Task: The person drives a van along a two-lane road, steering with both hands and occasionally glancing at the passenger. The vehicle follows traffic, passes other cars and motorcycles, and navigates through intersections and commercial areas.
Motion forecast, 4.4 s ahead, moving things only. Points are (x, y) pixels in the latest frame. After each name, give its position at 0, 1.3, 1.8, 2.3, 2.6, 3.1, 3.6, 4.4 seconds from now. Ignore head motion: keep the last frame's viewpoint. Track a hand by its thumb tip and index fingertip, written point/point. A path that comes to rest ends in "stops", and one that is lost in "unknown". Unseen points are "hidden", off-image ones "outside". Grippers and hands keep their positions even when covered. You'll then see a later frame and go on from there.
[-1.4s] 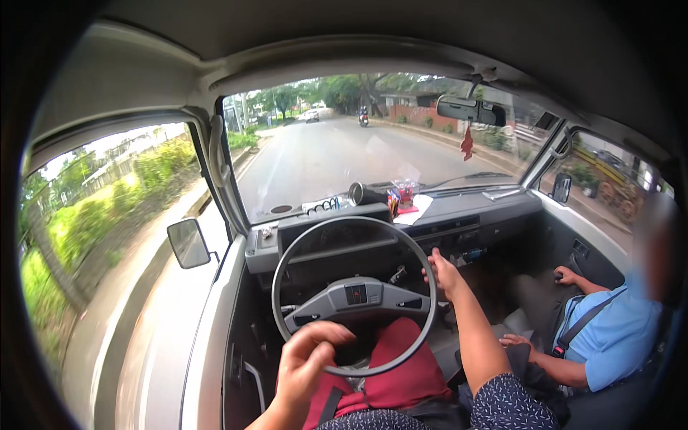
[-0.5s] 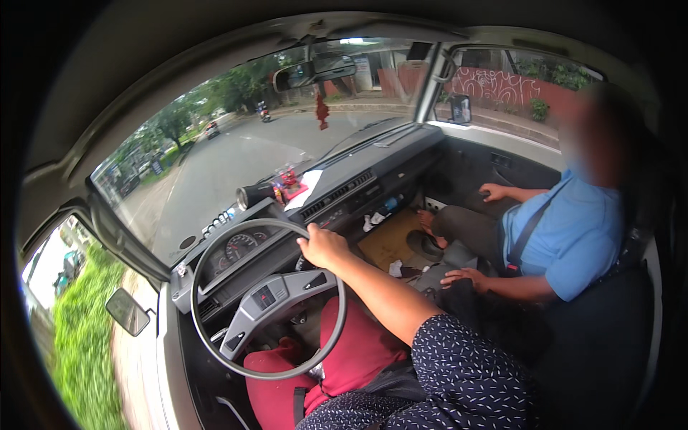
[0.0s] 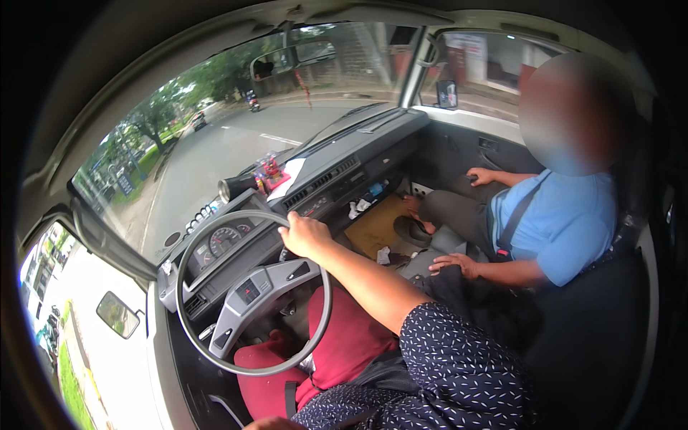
gray steering wheel: (253, 291) (261, 292) (266, 290) stops
left hand: outside (146, 317)/(140, 322) (164, 329)/(152, 326) (171, 329)/(158, 325) (176, 327)/(161, 324) (175, 330)/(162, 326) stops
right hand: (282, 229)/(296, 224) (314, 254)/(321, 244) (321, 259)/(328, 251) (322, 256)/(329, 250) (325, 252)/(332, 245) (314, 240)/(321, 236) (309, 239)/(316, 240) (311, 242)/(319, 242)

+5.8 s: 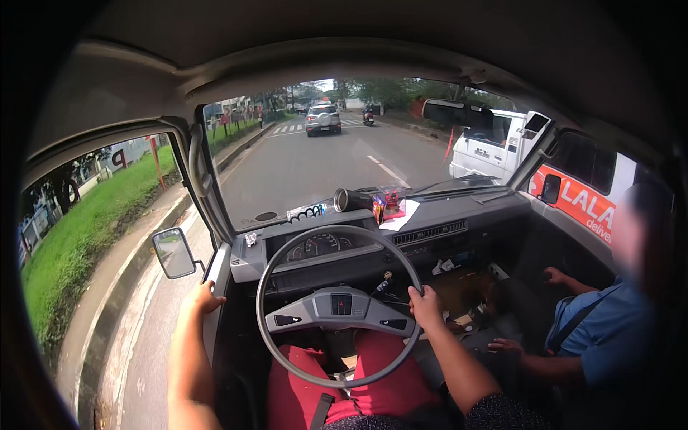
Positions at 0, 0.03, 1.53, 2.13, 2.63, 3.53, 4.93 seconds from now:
right hand: (408, 286)/(411, 295) (409, 290)/(412, 298) (389, 210)/(398, 220) (365, 237)/(380, 225) (364, 241)/(381, 233) (366, 245)/(381, 240) (389, 283)/(414, 256)

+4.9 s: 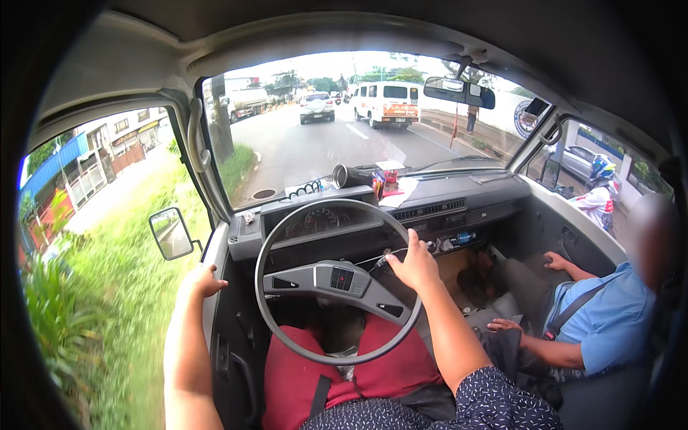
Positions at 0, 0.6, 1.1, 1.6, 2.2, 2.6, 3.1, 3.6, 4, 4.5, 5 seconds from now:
right hand: (390, 258)/(414, 231) (394, 268)/(418, 240) (397, 256)/(412, 242) (400, 258)/(408, 256) (392, 238)/(402, 239) (394, 241)/(401, 244) (399, 248)/(405, 252) (402, 251)/(406, 256) (403, 254)/(407, 258) (399, 249)/(405, 254) (400, 249)/(404, 255)

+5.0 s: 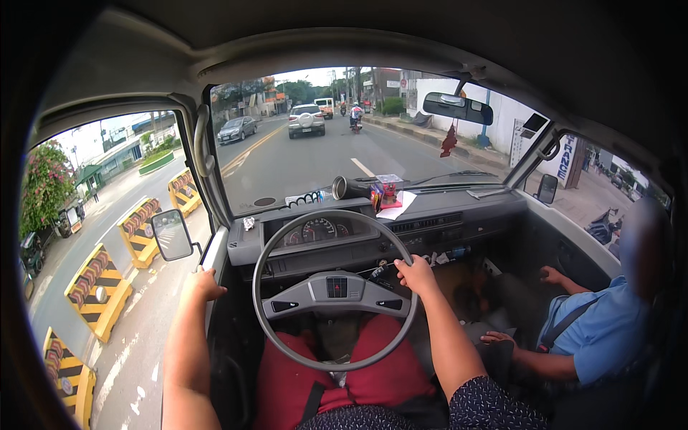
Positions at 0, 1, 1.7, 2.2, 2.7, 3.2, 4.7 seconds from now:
right hand: (396, 261)/(400, 267) (398, 263)/(402, 269) (401, 276)/(407, 281) (400, 274)/(406, 279) (400, 272)/(405, 278) (397, 259)/(402, 266) (385, 241)/(397, 238)

